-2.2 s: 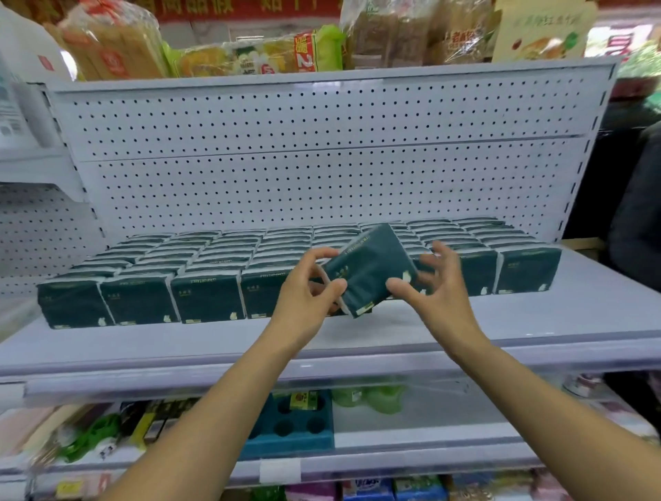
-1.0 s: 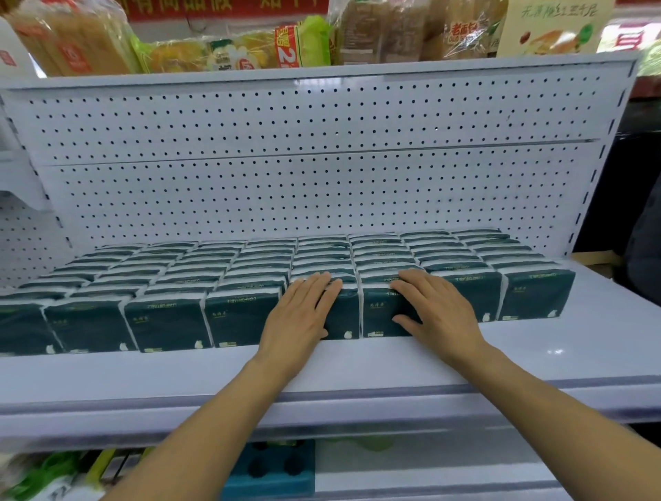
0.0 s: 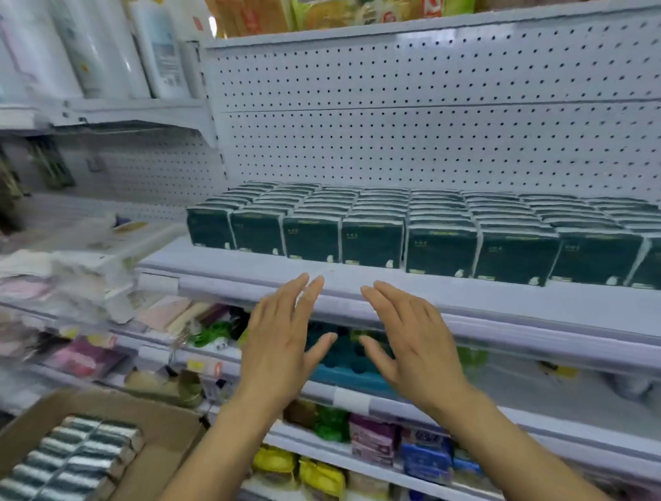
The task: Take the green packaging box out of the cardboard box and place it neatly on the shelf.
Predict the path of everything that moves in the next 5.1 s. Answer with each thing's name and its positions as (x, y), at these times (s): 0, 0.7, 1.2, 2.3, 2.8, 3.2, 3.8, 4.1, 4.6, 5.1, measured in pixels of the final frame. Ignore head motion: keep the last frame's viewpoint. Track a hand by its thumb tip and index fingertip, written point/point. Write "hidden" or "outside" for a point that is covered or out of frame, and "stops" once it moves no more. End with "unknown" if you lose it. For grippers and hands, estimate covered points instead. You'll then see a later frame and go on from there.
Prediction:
green tissue pack: hidden hidden (37, 453) (87, 446) (20, 458) (92, 434) (453, 351) (627, 275) (624, 280) (589, 263)
green tissue pack: hidden hidden (25, 480) (62, 471) outside (57, 497) (398, 380) (467, 307) (492, 279) (506, 271)
left hand: (333, 332)/(316, 281) outside outside/(14, 485) (45, 485)/(47, 471) outside/(14, 462) (51, 441)/(77, 446) (411, 345)/(417, 365) (467, 307)/(474, 298) (491, 272)/(466, 232) (504, 262)/(489, 231)
right hand: (365, 336)/(368, 290) (48, 472)/(66, 432) (57, 470)/(63, 462) (99, 446)/(102, 439) (55, 480)/(44, 455) (116, 446)/(129, 450) (460, 371)/(458, 360) (632, 287)/(636, 283) (626, 268)/(623, 251) (582, 268)/(587, 233)

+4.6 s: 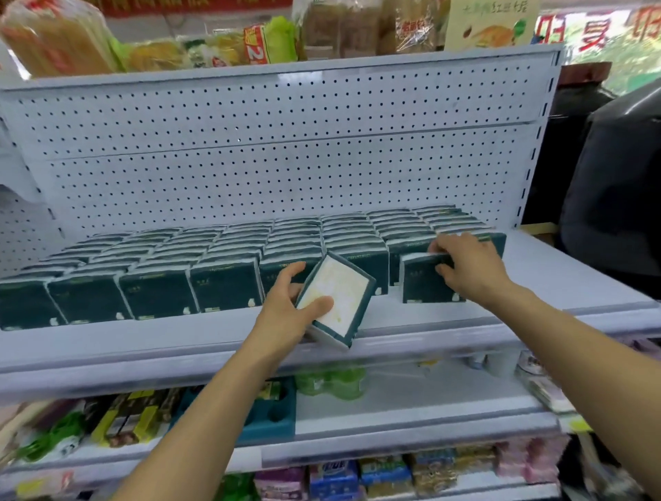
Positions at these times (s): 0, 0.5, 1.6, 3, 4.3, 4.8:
green tissue pack: (432, 278) (414, 266) (443, 248) (443, 248) hidden hidden
green tissue pack: (336, 299) (349, 288) (461, 285) (478, 264) hidden hidden
left hand: (327, 295)/(305, 259) (342, 282)/(328, 254) (452, 289)/(451, 268) (430, 266)/(427, 222) outside outside
right hand: (437, 266)/(433, 252) (415, 270)/(412, 240) (468, 291)/(464, 243) (482, 263)/(481, 233) outside outside

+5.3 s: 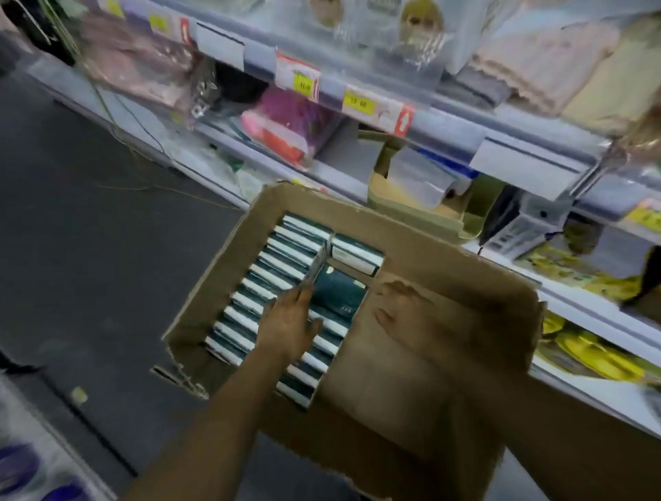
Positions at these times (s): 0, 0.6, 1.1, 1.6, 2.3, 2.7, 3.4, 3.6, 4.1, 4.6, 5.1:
green tissue pack: (339, 292) (340, 291) (427, 291) hidden hidden hidden hidden hidden hidden hidden hidden
green tissue pack: (328, 322) (332, 328) (346, 299) (503, 173) hidden hidden hidden hidden hidden hidden hidden
left hand: (320, 315)/(312, 280) (315, 318)/(330, 303) (336, 285)/(363, 257) (583, 161)/(570, 164) unknown
right hand: (378, 308)/(380, 290) (345, 307)/(354, 279) (423, 312)/(426, 326) outside unknown

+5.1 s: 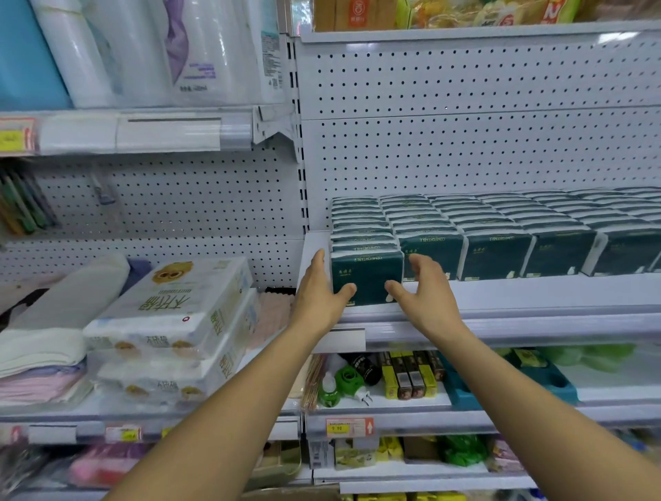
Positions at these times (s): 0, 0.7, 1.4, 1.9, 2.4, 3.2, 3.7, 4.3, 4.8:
green tissue pack: outside outside outside outside outside (383, 478) (558, 304) (452, 274) (456, 269)
green tissue pack: outside outside outside outside outside (314, 460) (433, 358) (406, 332) (400, 326)
left hand: (353, 282)/(323, 247) outside/(205, 458) outside outside outside (341, 467)/(340, 469) (421, 366)/(408, 320) (395, 336)/(379, 302) (390, 330)/(372, 300)
right hand: (387, 281)/(407, 258) outside/(264, 454) outside outside outside (400, 474)/(393, 464) (526, 279)/(533, 257) (432, 279)/(426, 245) (430, 275)/(423, 228)

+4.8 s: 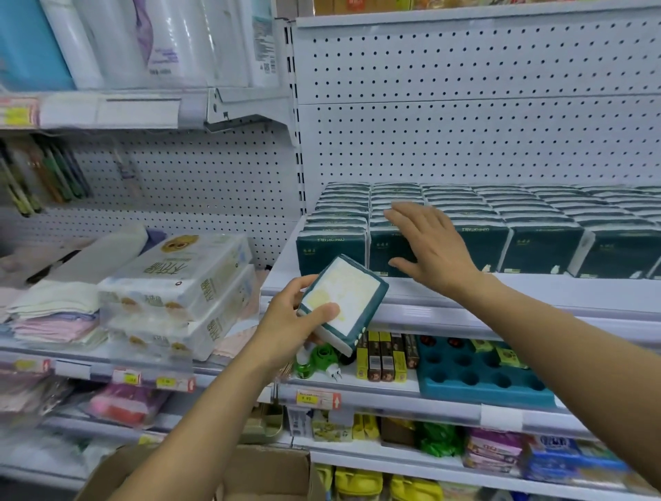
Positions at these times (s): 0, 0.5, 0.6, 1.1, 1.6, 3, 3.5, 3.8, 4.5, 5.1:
green tissue pack: (393, 251) (429, 246) (429, 246) (429, 246) (429, 246) hidden hidden hidden hidden hidden
green tissue pack: (343, 302) (378, 277) (383, 276) (407, 297) (402, 264) stops
green tissue pack: (188, 489) (188, 489) (188, 489) (188, 489) (188, 489) (188, 489) (188, 489) (188, 489) outside outside
left hand: (334, 305)/(325, 277) (322, 256)/(350, 282) (350, 268)/(356, 285) (407, 299)/(408, 275) (330, 262)/(310, 216) (240, 453)/(228, 394) outside/(122, 475) outside/(143, 493) outside outside
right hand: (392, 260)/(387, 213) (401, 278)/(398, 276) (405, 276)/(402, 280) (416, 295)/(407, 258) (411, 268)/(413, 242) (299, 445)/(302, 396) outside/(201, 478) outside/(204, 472) outside outside

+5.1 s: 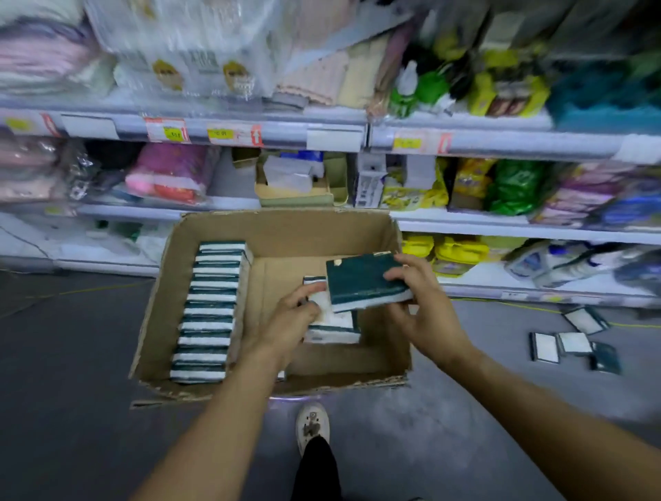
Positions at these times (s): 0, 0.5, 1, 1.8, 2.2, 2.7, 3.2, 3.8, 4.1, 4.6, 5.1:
green tissue pack: (367, 281) outside hidden outside outside hidden hidden hidden hidden hidden hidden
green tissue pack: (330, 318) outside outside outside outside outside outside outside outside outside outside
left hand: (315, 307)/(328, 283) outside outside outside outside outside outside outside outside outside outside
right hand: (391, 305)/(384, 277) outside outside outside outside outside outside outside outside outside outside

